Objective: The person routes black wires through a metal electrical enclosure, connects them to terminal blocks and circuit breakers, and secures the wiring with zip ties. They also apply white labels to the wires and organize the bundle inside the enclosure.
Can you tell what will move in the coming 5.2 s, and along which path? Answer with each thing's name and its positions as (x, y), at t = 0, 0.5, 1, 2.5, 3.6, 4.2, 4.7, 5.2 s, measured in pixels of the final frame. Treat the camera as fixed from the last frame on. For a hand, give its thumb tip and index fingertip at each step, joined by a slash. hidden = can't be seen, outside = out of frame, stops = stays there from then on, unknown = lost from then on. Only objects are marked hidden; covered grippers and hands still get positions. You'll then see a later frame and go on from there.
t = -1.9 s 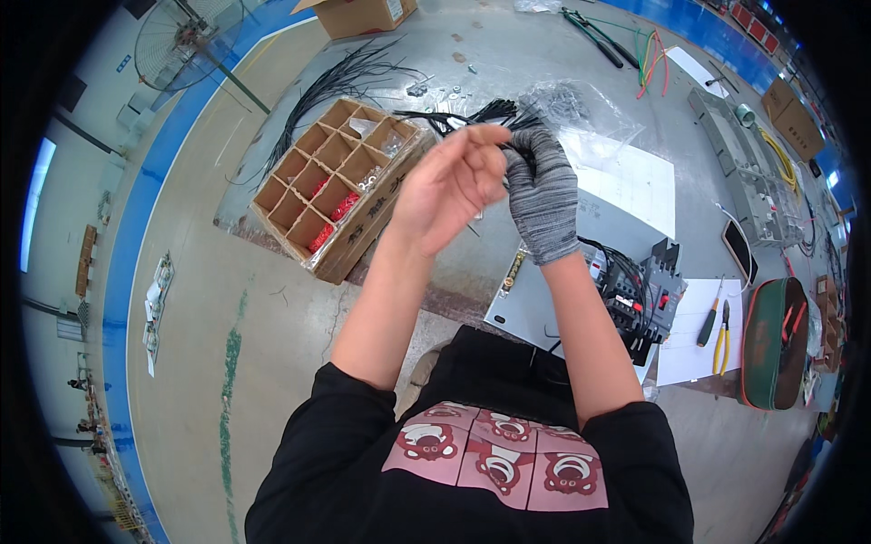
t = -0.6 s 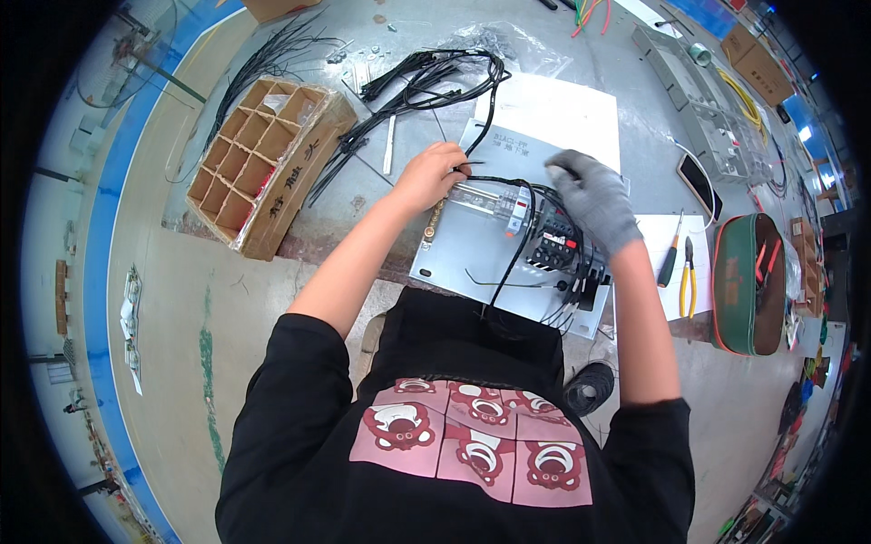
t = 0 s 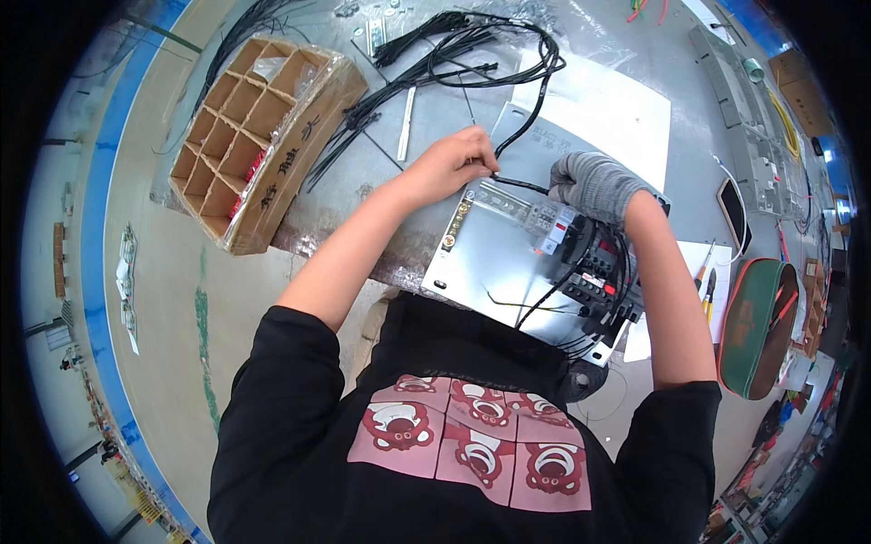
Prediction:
metal mounting plate with circuit breakers: (538, 238) (538, 238) (538, 238) (538, 238) (556, 232) (565, 236) stops
left hand: (486, 172)/(491, 170) (492, 176)/(497, 173) (497, 176)/(503, 162) (495, 177)/(494, 160) (548, 191)/(552, 182) (566, 286)/(579, 282) (565, 309)/(569, 303) (566, 313)/(570, 306)
right hand: (556, 195)/(558, 189) (551, 191)/(543, 184) (541, 198)/(538, 185) (548, 192)/(541, 183) (588, 182)/(577, 165) (558, 364)/(555, 349) (594, 338)/(595, 327) (579, 339)/(582, 330)

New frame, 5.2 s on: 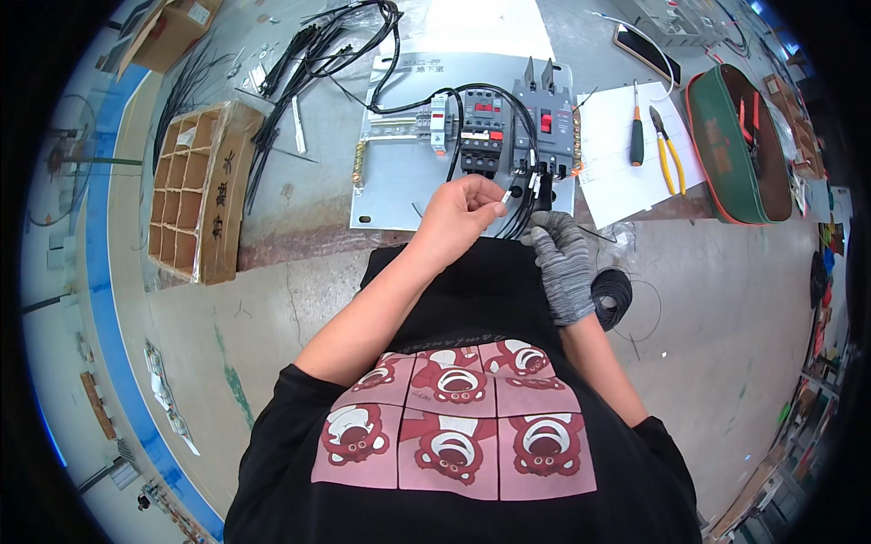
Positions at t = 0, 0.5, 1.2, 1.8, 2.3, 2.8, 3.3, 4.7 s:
thin black wire with white label: (505, 199) (505, 201) (503, 195) (497, 196) (500, 180) (511, 196) (516, 196) (590, 140)
left hand: (500, 208)/(502, 200) (508, 212)/(506, 201) (522, 199)/(520, 200) (522, 193)/(516, 196) (508, 184)/(513, 187) (510, 206)/(518, 177) (497, 204)/(510, 180) (569, 133)/(567, 128)
right hand: (534, 231)/(533, 221) (515, 227)/(518, 216) (520, 223)/(519, 223) (519, 226)/(524, 227) (534, 205)/(531, 194) (523, 200)/(520, 199) (528, 199)/(524, 200) (614, 150)/(589, 153)

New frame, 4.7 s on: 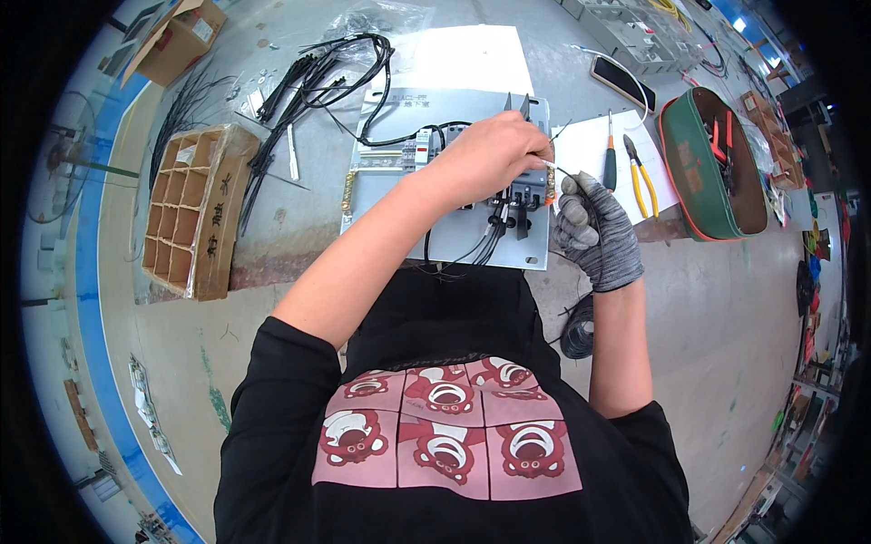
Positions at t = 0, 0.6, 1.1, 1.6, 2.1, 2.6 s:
thin black wire with white label: (561, 170) (552, 124) (529, 49) (500, 78) (513, 69) (479, 113)
left hand: (541, 164)/(540, 159) (489, 109)/(498, 97) (420, 146)/(426, 138) (415, 147)/(417, 136) (428, 135)/(431, 132) (409, 136)/(422, 131)
right hand: (585, 178)/(561, 182) (585, 144)/(576, 122) (549, 24)/(539, 24) (494, 63)/(491, 66) (522, 30)/(514, 37) (486, 104)/(481, 107)

